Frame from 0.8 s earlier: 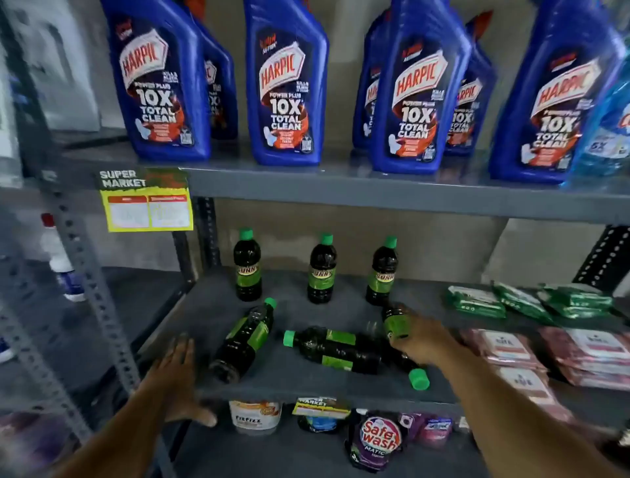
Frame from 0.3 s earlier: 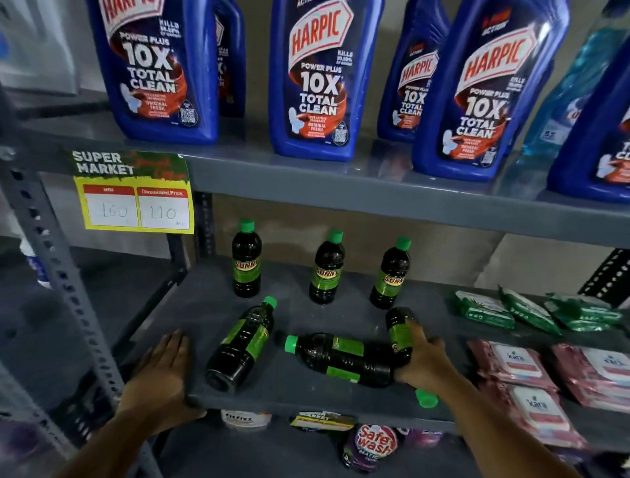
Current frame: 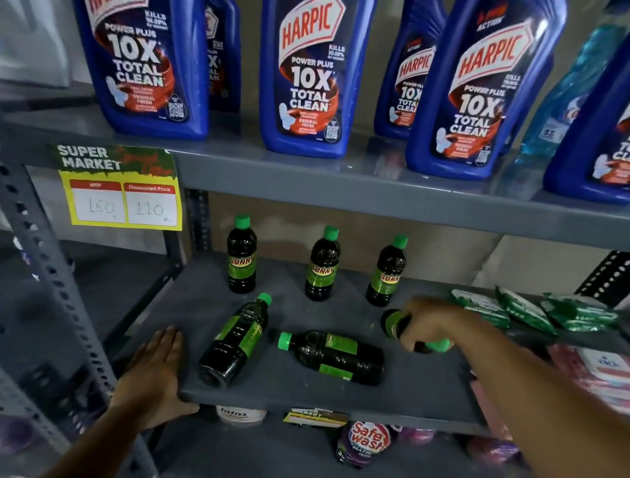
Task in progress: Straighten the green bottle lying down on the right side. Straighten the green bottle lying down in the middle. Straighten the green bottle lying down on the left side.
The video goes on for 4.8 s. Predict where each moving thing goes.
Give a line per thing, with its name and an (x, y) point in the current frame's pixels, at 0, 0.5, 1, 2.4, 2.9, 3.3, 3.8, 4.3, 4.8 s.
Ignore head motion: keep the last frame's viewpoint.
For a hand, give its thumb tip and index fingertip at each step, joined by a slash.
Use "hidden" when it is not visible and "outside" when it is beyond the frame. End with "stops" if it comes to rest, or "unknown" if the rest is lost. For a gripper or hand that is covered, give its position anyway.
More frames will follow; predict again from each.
dark Sunny bottle with green cap and label: (413, 330) (402, 316) (404, 314) stops
dark Sunny bottle with green cap and label: (335, 356) (335, 356) (335, 356) (338, 313) (321, 309) stops
dark Sunny bottle with green cap and label: (236, 341) (236, 341) (236, 341) (236, 341) (236, 341) (236, 341) (235, 341) (240, 307) (240, 309)
right hand: (409, 351)/(410, 326) (385, 293)/(419, 273) (393, 308)/(419, 293) (311, 336)/(346, 306) (302, 336)/(335, 304) (302, 333)/(346, 304) (220, 330)/(241, 333) (225, 332)/(248, 290) (227, 342)/(235, 304)

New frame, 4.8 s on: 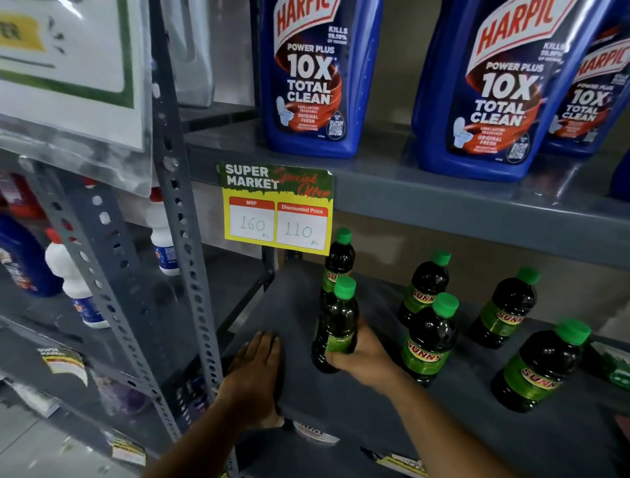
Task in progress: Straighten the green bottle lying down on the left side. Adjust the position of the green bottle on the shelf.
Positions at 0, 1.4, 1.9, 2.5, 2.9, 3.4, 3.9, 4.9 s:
dark Sunny bottle with green cap and label: (538, 368) (538, 368) (538, 368) (538, 368) (538, 368) (540, 364) (536, 364) (538, 408)
dark Sunny bottle with green cap and label: (429, 342) (429, 342) (427, 342) (430, 355) (431, 383) stops
dark Sunny bottle with green cap and label: (336, 327) (311, 361) (310, 355) stops
right hand: (323, 361)/(332, 322) (290, 402)/(324, 351) (403, 371)/(450, 336) (397, 387)/(430, 365) (394, 419)/(428, 389) (492, 361)/(558, 365) (497, 387)/(540, 377) (493, 437)/(531, 422)

